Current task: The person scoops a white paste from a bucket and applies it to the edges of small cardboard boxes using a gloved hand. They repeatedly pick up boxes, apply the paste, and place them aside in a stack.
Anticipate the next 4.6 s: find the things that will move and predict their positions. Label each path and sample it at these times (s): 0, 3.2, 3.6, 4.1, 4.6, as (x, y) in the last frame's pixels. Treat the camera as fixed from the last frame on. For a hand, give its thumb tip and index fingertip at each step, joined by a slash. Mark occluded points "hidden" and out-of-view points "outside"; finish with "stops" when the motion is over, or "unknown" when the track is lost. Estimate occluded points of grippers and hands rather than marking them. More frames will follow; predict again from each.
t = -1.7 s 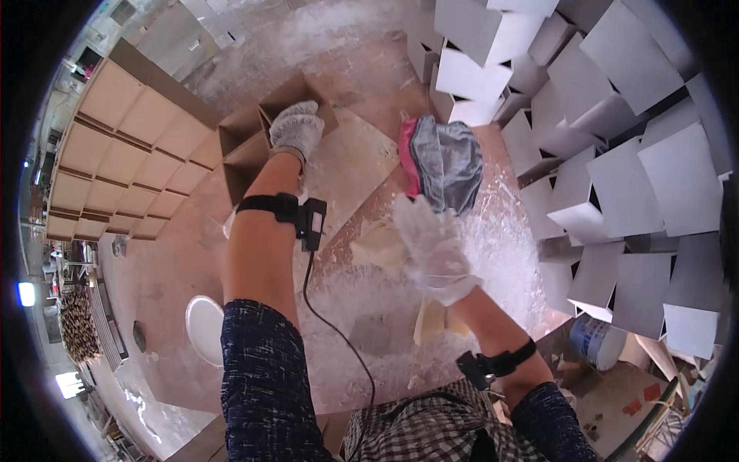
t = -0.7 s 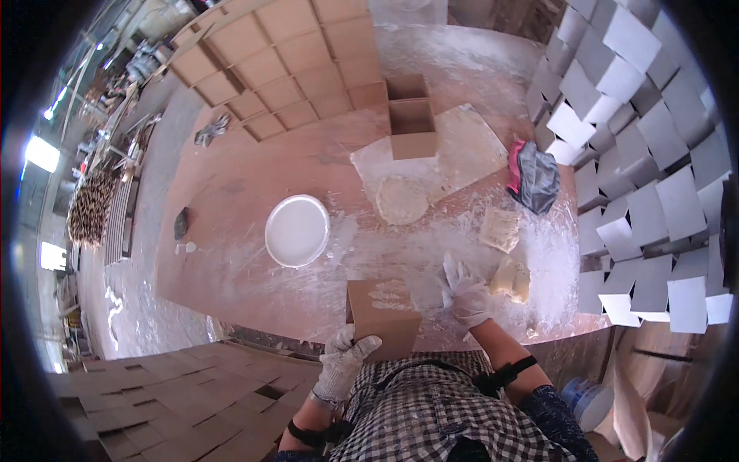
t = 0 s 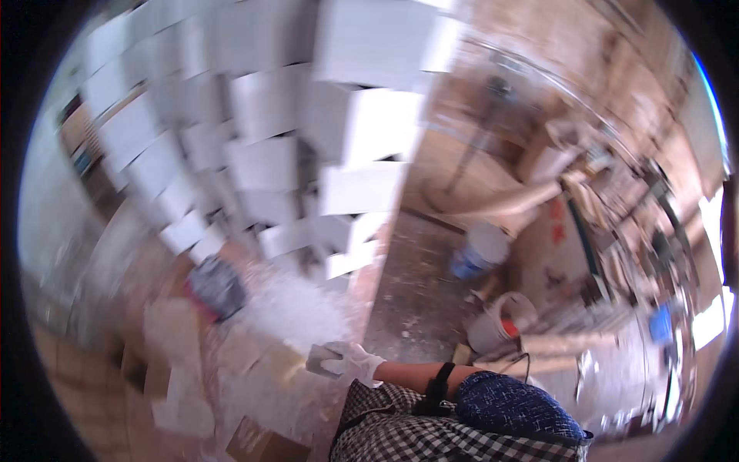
small brown cardboard box: (266, 445) (305, 454) outside outside outside
right hand: (327, 365)/(324, 348) (314, 418)/(306, 426) (299, 446)/(287, 438) (248, 409)/(240, 402) (218, 420)/(178, 410)

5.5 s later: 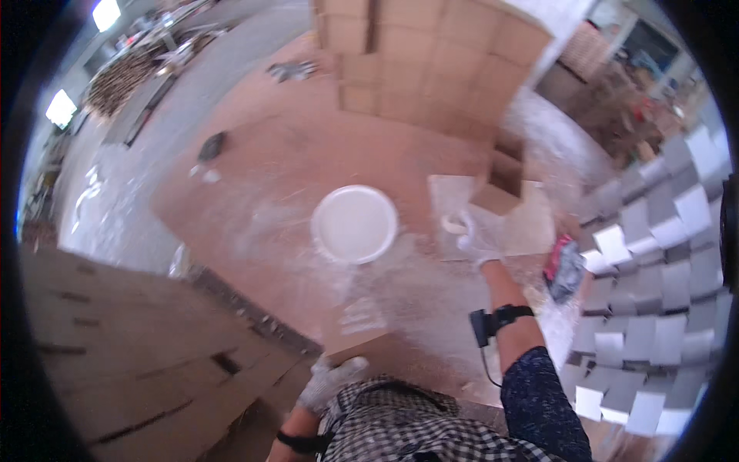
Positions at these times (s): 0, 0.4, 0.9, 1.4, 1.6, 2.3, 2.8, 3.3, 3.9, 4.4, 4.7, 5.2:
small brown cardboard box: (361, 337) (358, 337) (331, 336) (326, 331) (323, 331) (358, 330) (352, 335) (349, 337) (352, 332) (344, 336) (350, 331) (354, 330)
round paste-soaked pad: (457, 224) (489, 243) (430, 247) (379, 224) (375, 220) (406, 234) (385, 304) (379, 331) (384, 355) (357, 311) (382, 359) (439, 274)
left hand: (362, 366)/(360, 348) (358, 363)/(352, 344) (326, 356)/(325, 337) (331, 351)/(331, 330) (329, 352)/(331, 331) (335, 337)/(349, 320) (327, 343)/(343, 326) (328, 345)/(342, 326) (324, 342)/(338, 323) (321, 339)/(338, 320) (321, 340)/(337, 319) (319, 338)/(333, 323)
right hand: (451, 238)/(456, 211) (510, 245)/(497, 229) (430, 245)/(427, 227) (373, 229)/(371, 222) (374, 228)/(378, 219) (404, 232)/(399, 209) (391, 315)/(371, 300) (394, 359)/(370, 344) (392, 364)/(375, 355) (371, 327)/(351, 309) (390, 369)/(371, 362) (438, 277)/(430, 262)

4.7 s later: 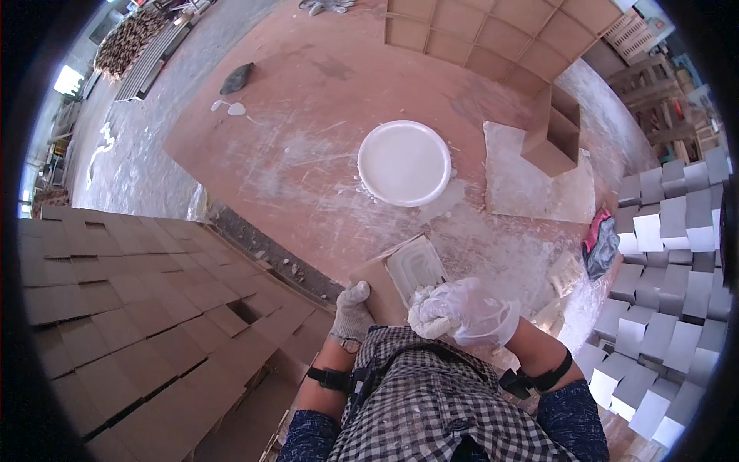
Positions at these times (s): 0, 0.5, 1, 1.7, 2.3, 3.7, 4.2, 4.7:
small brown cardboard box: (398, 278) (400, 277) (402, 279) (415, 279) (433, 292) (437, 294) (437, 297) (432, 301)
round paste-soaked pad: (432, 314) (502, 230) (502, 226) (517, 194) stops
yellow folded sponge: (548, 318) (548, 318) (548, 318) (548, 318) (548, 318) (462, 314) (480, 279) (471, 281)
left hand: (366, 286)/(382, 263) (362, 283)/(375, 266) (366, 281)/(379, 261) (378, 281)/(390, 260) (401, 293)/(412, 274) (414, 295)/(422, 276) stops
right hand: (440, 327)/(420, 317) (501, 233)/(495, 215) (511, 225)/(508, 207) (544, 213)/(560, 205) (564, 298)/(586, 272) (467, 321)/(464, 308) (476, 287)/(474, 280) (464, 288)/(455, 277)

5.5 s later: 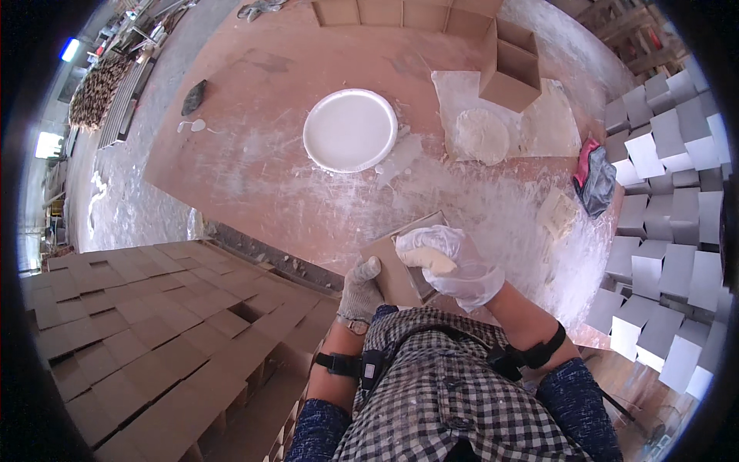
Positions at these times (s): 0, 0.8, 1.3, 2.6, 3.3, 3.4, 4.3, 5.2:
small brown cardboard box: (404, 262) (412, 259) (414, 259) (414, 257) (415, 255) (415, 255) (420, 257) (409, 260)
yellow folded sponge: (426, 258) (438, 286) (475, 208) (452, 267) (452, 266) (449, 275) (478, 216) (428, 222)
left hand: (378, 261)/(394, 241) (379, 253)/(394, 235) (379, 254)/(392, 232) (383, 251)/(391, 233) (386, 250)/(396, 234) (386, 251)/(395, 234) (390, 252)/(400, 233) (393, 252)/(402, 233)
right hand: (425, 259)/(412, 245) (430, 297)/(430, 289) (472, 225)/(456, 208) (453, 283)/(438, 276) (464, 280)/(459, 278) (453, 282)/(441, 278) (458, 231)/(451, 213) (425, 231)/(428, 196)

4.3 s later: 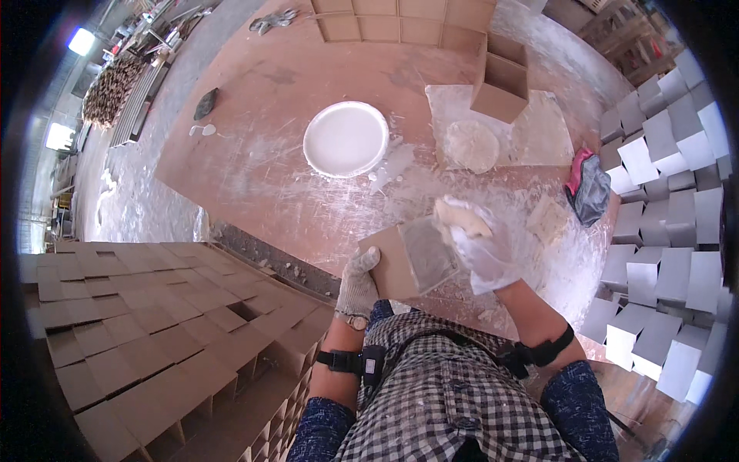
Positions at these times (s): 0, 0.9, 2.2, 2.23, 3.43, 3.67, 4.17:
small brown cardboard box: (408, 258) (397, 260) (412, 254) (411, 254) (363, 253) (397, 249) (399, 252)
yellow folded sponge: (461, 217) (416, 223) (484, 280) (486, 277) (453, 237) (465, 225) (499, 209)
left hand: (378, 251)/(391, 236) (380, 250)/(393, 235) (383, 248)/(393, 235) (384, 248)/(392, 234) (356, 280)/(362, 253) (386, 274)/(394, 249) (390, 269)/(392, 250)
right hand: (443, 232)/(437, 215) (413, 233)/(417, 200) (481, 296)/(472, 275) (487, 291)/(479, 269) (457, 228)/(440, 215) (471, 218)/(458, 206) (502, 210)/(530, 183)

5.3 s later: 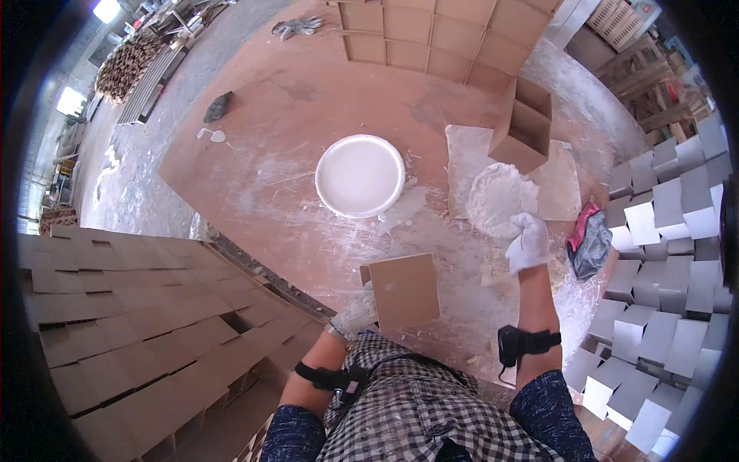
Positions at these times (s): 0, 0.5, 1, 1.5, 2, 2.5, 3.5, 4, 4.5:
small brown cardboard box: (401, 291) (393, 285) (392, 283) (381, 288) (325, 296) (331, 296) (365, 280) (369, 282) (368, 274)
round paste-soaked pad: (501, 200) (467, 246) (394, 279) (472, 272) (440, 188) (454, 224) (411, 165) (397, 158) (377, 202)
left hand: (390, 309)/(396, 290) (383, 302)/(386, 281) (393, 301)/(392, 277) (373, 316)/(377, 296) (325, 309)/(331, 291) (323, 304)/(338, 291) (359, 305)/(358, 287) (362, 303)/(361, 288) (362, 296)/(361, 276)
right hand: (514, 220)/(511, 200) (475, 262)/(479, 230) (402, 311)/(385, 285) (474, 277)/(476, 248) (443, 186)/(440, 178) (457, 221)/(461, 205) (411, 164)/(416, 147) (389, 147)/(386, 139) (391, 209)/(383, 192)

